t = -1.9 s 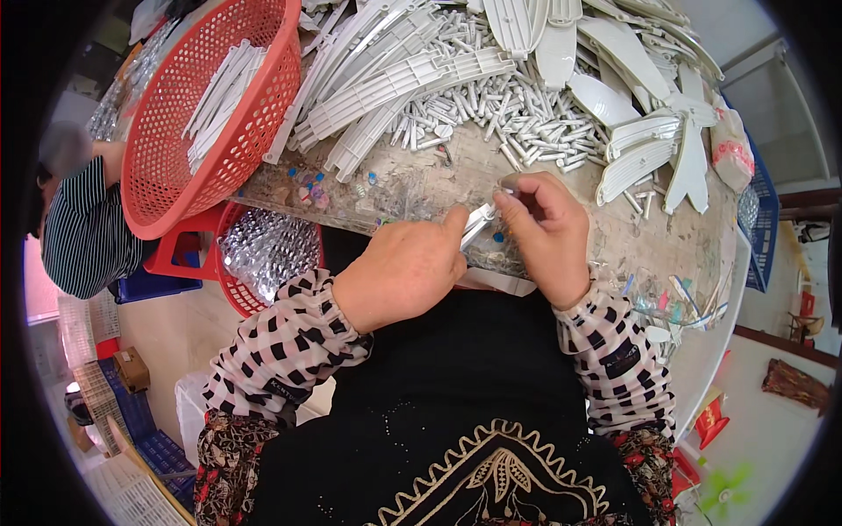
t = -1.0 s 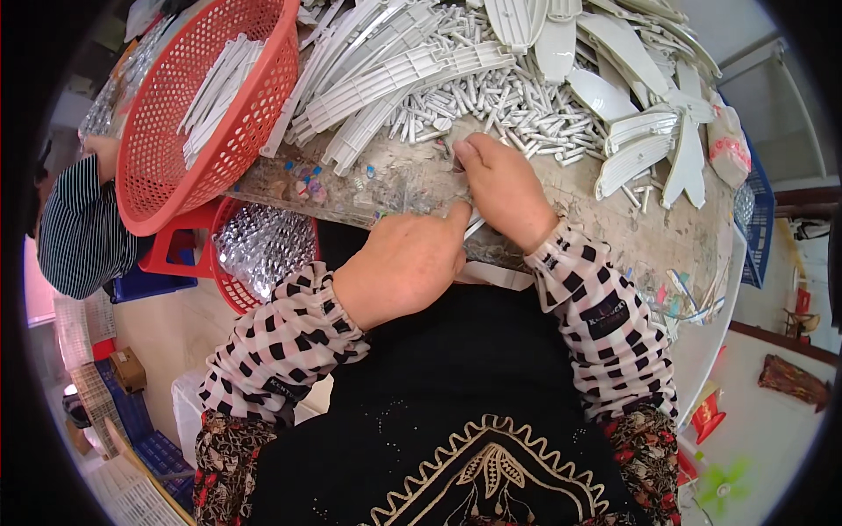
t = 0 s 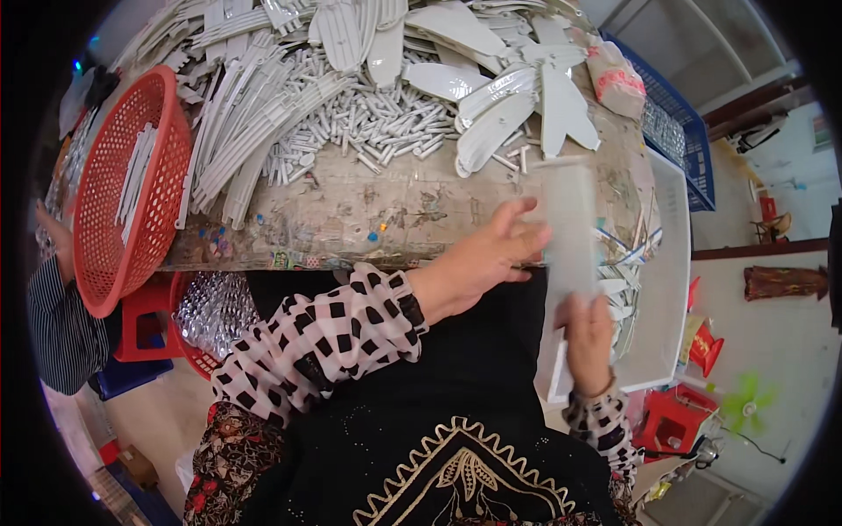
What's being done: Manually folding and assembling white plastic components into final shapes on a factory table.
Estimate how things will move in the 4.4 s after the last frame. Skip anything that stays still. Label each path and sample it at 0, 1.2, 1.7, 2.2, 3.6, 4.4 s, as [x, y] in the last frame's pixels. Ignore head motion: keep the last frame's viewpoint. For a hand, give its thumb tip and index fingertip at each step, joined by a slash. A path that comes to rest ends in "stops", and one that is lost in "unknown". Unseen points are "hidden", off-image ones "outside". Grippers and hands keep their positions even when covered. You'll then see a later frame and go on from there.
white hinged plastic assembly: [568, 237] [723, 230] hidden hidden hidden hidden
white oval plastic plate: [554, 118] [554, 118] [554, 118] [540, 191] [454, 246] [379, 245]
white ribbed curved plastic strip: [270, 128] [270, 128] [270, 128] [270, 128] [254, 141] [379, 220]
left hand: [544, 226]/[539, 210] [531, 297]/[536, 310] [535, 304]/[536, 315] [443, 239]/[461, 197] [247, 158]/[240, 127] [329, 182]/[384, 178]
right hand: [584, 294]/[573, 298] [689, 282]/[678, 291] [599, 176]/[616, 163] [546, 218]/[551, 192] [471, 250]/[457, 212] [398, 308]/[397, 217]

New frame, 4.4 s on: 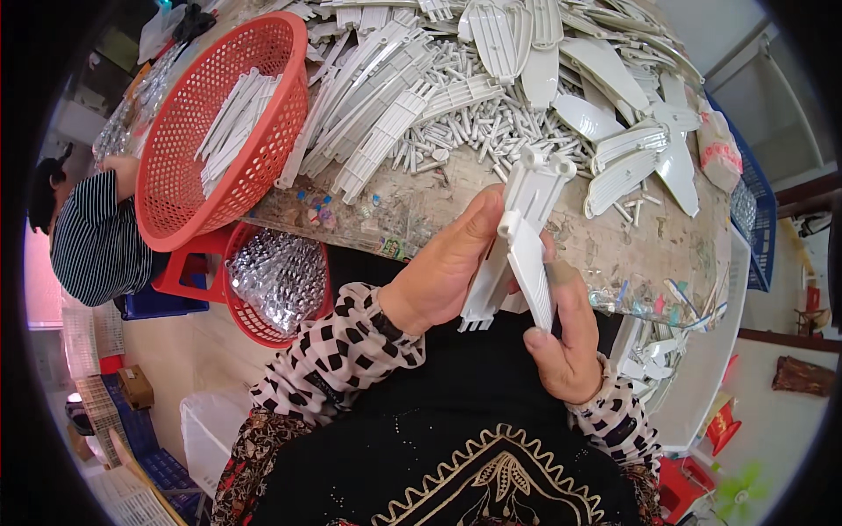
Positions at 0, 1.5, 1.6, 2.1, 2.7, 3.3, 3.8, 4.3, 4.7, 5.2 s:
white oval plastic plate: [530, 270] [516, 250] [508, 254] [487, 311] [458, 251] [460, 239] [459, 243] [458, 243] [460, 241] [630, 284]
white ribbed curved plastic strip: [507, 237] [487, 256] [487, 246] [483, 291] [454, 240] [460, 230] [462, 234] [459, 232] [460, 231] [596, 356]
small white plastic pin: hidden hidden hidden hidden hidden [479, 205] [466, 228] hidden hidden hidden
left hand: [490, 192]/[536, 202] [513, 247]/[521, 236] [517, 254]/[520, 246] [490, 328]/[491, 305] [452, 271]/[439, 253] [444, 268]/[433, 247] [449, 270]/[438, 248] [445, 270]/[434, 248] [448, 268]/[440, 244] [640, 251]/[634, 228]
right hand: [523, 331]/[547, 245] [498, 318]/[524, 247] [507, 309]/[536, 243] [516, 300]/[522, 282] [503, 183]/[495, 162] [477, 213]/[479, 197] [473, 241]/[471, 222] [470, 205]/[478, 219] [487, 215]/[492, 218] [613, 332]/[595, 322]

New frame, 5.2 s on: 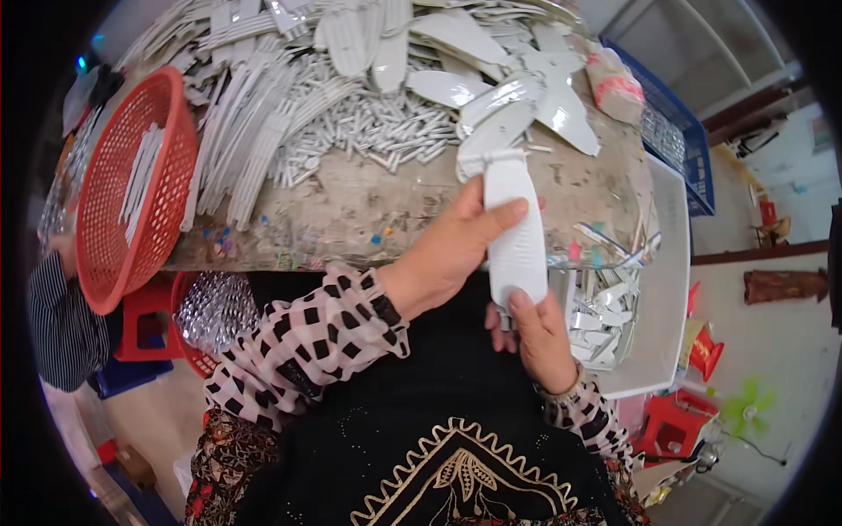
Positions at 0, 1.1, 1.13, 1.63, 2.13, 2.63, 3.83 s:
white oval plastic plate: [514, 237] [626, 224] [628, 224] hidden hidden hidden hidden
white oval plastic plate: [497, 135] [497, 135] [497, 135] [497, 135] [491, 158] [436, 197] [522, 234]
white ribbed curved plastic strip: [259, 167] [259, 167] [259, 167] [259, 167] [259, 167] [259, 167] [263, 144]
left hand: [513, 200]/[510, 179] [542, 306]/[544, 320] [544, 307]/[546, 321] [539, 316]/[543, 324] [468, 276]/[479, 263] [426, 223]/[419, 197] [264, 173]/[244, 158]
right hand: [517, 290]/[500, 285] [674, 256]/[670, 256] [651, 255]/[653, 258] [651, 249]/[658, 232] [520, 140]/[504, 124] [480, 198]/[451, 182] [536, 217]/[506, 205]

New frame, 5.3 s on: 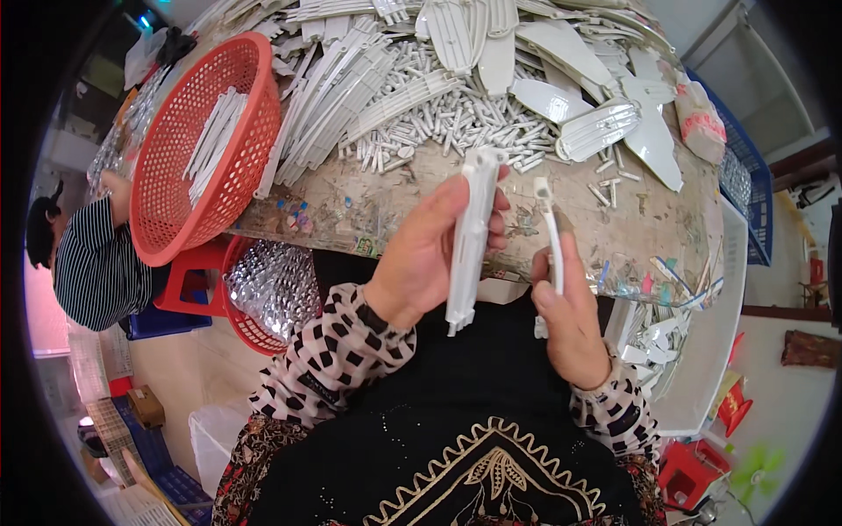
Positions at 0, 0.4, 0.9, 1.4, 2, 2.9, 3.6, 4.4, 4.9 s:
white oval plastic plate: [553, 252] [533, 250] [536, 282] [535, 283] [543, 278] [537, 248] [534, 249] [532, 249] [572, 221]
white ribbed curved plastic strip: [471, 241] [500, 259] [497, 286] [499, 294] [535, 267] [540, 234] [535, 237] [531, 236] [546, 307]
left hand: [458, 174]/[503, 165] [500, 228]/[515, 184] [501, 270]/[521, 220] [507, 273]/[522, 229] [539, 295]/[547, 276] [506, 275]/[507, 245] [500, 271]/[506, 241] [499, 270]/[503, 249] [595, 231]/[586, 184]
right hand: [536, 289]/[551, 223] [511, 301]/[529, 233] [529, 335]/[536, 258] [521, 338]/[532, 262] [566, 283]/[585, 228] [611, 200]/[616, 189] [561, 244]/[556, 234] [526, 173]/[525, 189] [582, 297]/[554, 275]

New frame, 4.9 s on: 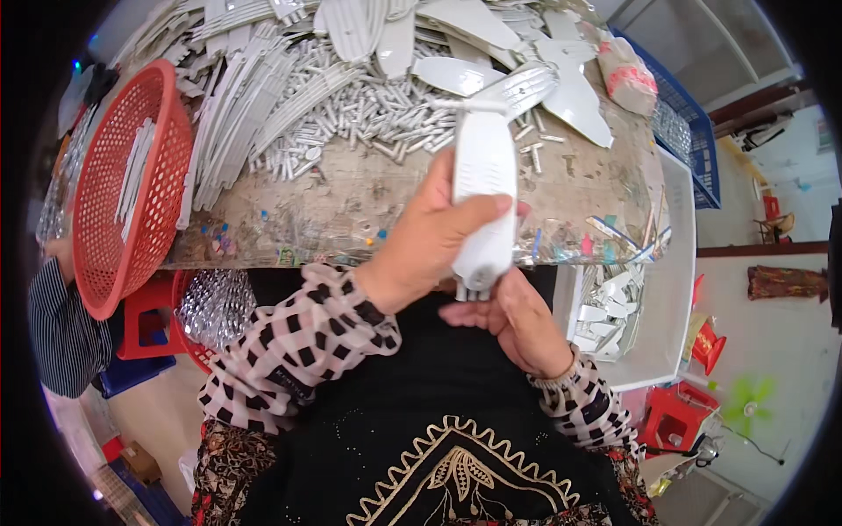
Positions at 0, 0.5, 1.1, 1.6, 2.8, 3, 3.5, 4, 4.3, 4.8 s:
white oval plastic plate: [484, 195] [769, 257] [722, 195] hidden hidden hidden hidden hidden hidden hidden
white oval plastic plate: [520, 89] [520, 89] [520, 89] [520, 89] [460, 188] [467, 205] [515, 193] [511, 196] [515, 190] [470, 208]
white ribbed curved plastic strip: [303, 103] [303, 103] [303, 103] [303, 103] [303, 103] [303, 103] [314, 92] [331, 89] [300, 62] [371, 221]
left hand: [508, 201]/[494, 153] [569, 276]/[567, 276] [548, 286]/[548, 302] [555, 297]/[552, 314] [422, 232]/[432, 217] [419, 249]/[436, 235] [307, 114]/[301, 84] [322, 118]/[313, 83] [328, 106]/[299, 38] [344, 156]/[402, 160]
right hand: [509, 272]/[478, 253] [704, 291]/[699, 283] [723, 286]/[714, 277] [678, 294]/[678, 304] [487, 220]/[503, 162] [460, 236]/[435, 190] [512, 203]/[496, 179] [507, 208]/[493, 183] [512, 201]/[499, 176] [449, 253]/[458, 191]

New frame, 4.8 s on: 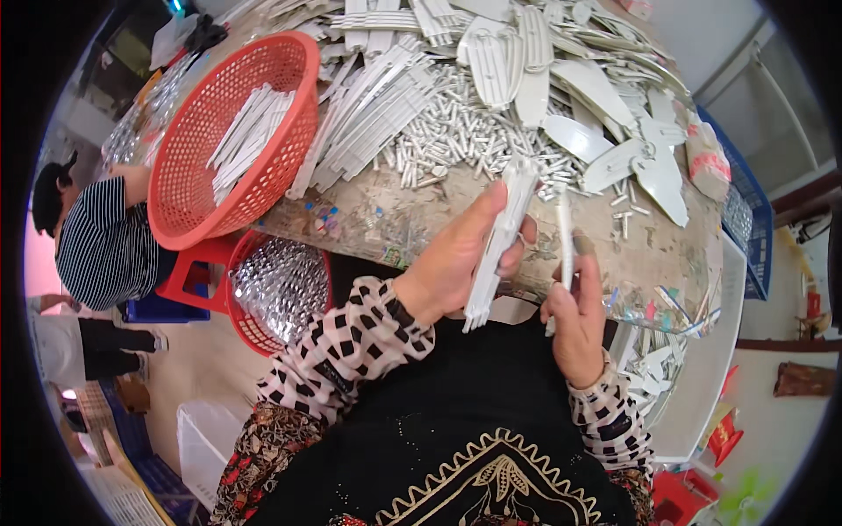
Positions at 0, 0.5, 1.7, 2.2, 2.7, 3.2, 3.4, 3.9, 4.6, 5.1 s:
white oval plastic plate: [564, 256] [547, 263] [549, 304] [571, 256] [573, 255] [575, 256] [574, 259] [599, 244] [732, 281] [792, 304]
white ribbed curved plastic strip: [500, 245] [523, 273] [556, 282] [575, 242] [577, 242] [578, 243] [576, 245] [582, 306] hidden hidden
small white plastic pin: [625, 227] [625, 227] [625, 227] [626, 227] [598, 241] [597, 243] hidden hidden hidden hidden
left hand: [495, 183]/[536, 200] [528, 238]/[542, 204] [547, 316]/[538, 302] [546, 271]/[548, 245] [542, 263]/[546, 249] [537, 266]/[547, 249] [535, 268]/[547, 249] [630, 249]/[625, 218] [629, 321]/[621, 331] [623, 316]/[616, 331]
right hand: [552, 289]/[568, 239] [531, 306]/[553, 249] [585, 287]/[586, 271] [626, 241]/[632, 234] [612, 251]/[614, 242] [597, 190]/[594, 200] [580, 191]/[577, 207] [611, 288]/[589, 278] [729, 339]/[728, 338] [734, 352]/[726, 361]

